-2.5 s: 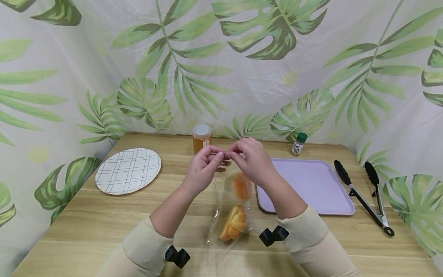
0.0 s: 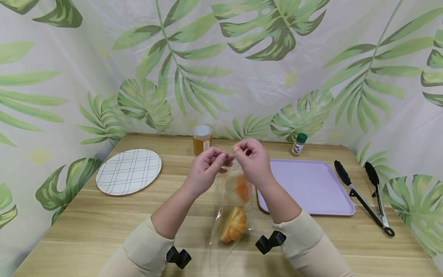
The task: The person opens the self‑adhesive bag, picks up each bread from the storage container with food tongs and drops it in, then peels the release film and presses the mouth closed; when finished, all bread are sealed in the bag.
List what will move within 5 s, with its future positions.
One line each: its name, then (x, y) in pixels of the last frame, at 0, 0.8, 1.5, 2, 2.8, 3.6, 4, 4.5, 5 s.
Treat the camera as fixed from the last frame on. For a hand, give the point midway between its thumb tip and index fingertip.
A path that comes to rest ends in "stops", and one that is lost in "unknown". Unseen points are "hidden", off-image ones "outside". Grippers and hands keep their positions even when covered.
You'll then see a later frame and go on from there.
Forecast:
clear plastic bag with two breads: (232, 203) (230, 199) (230, 198) (229, 199) (230, 199) (224, 196) stops
thin clear release film strip: hidden (239, 153) (273, 150) (293, 155) (304, 161) (394, 216) (378, 236) (362, 255) (355, 261)
left hand: (218, 156) (205, 149) (199, 148) (199, 147) (203, 149) (202, 145) stops
right hand: (227, 149) (252, 140) (286, 143) (314, 150) (336, 155) (421, 206) unknown

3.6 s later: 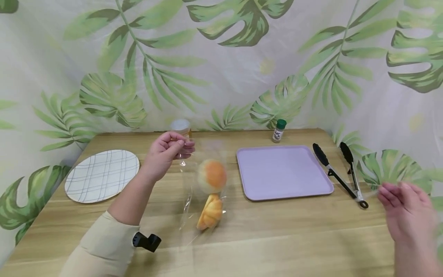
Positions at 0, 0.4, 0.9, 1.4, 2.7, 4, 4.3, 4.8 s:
clear plastic bag with two breads: (206, 192) (206, 192) (206, 192) (206, 192) (205, 193) (212, 192) stops
thin clear release film strip: (367, 194) (354, 213) (340, 232) (335, 238) hidden hidden hidden hidden
left hand: (179, 141) (178, 141) (178, 141) (179, 141) (178, 142) (170, 153) (168, 154) (169, 158)

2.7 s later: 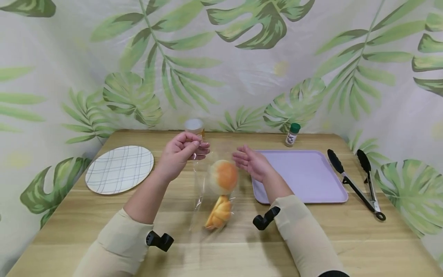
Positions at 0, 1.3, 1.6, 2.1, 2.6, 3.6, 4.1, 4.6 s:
clear plastic bag with two breads: (217, 192) (223, 192) (223, 192) (226, 193) (227, 193) (227, 194) (224, 194) (222, 195)
left hand: (192, 142) (183, 152) (182, 153) (182, 157) (188, 157) (192, 157) (197, 157) (193, 158)
right hand: (233, 148) (243, 148) (244, 151) (252, 155) (252, 155) (244, 152) (226, 159) (220, 167)

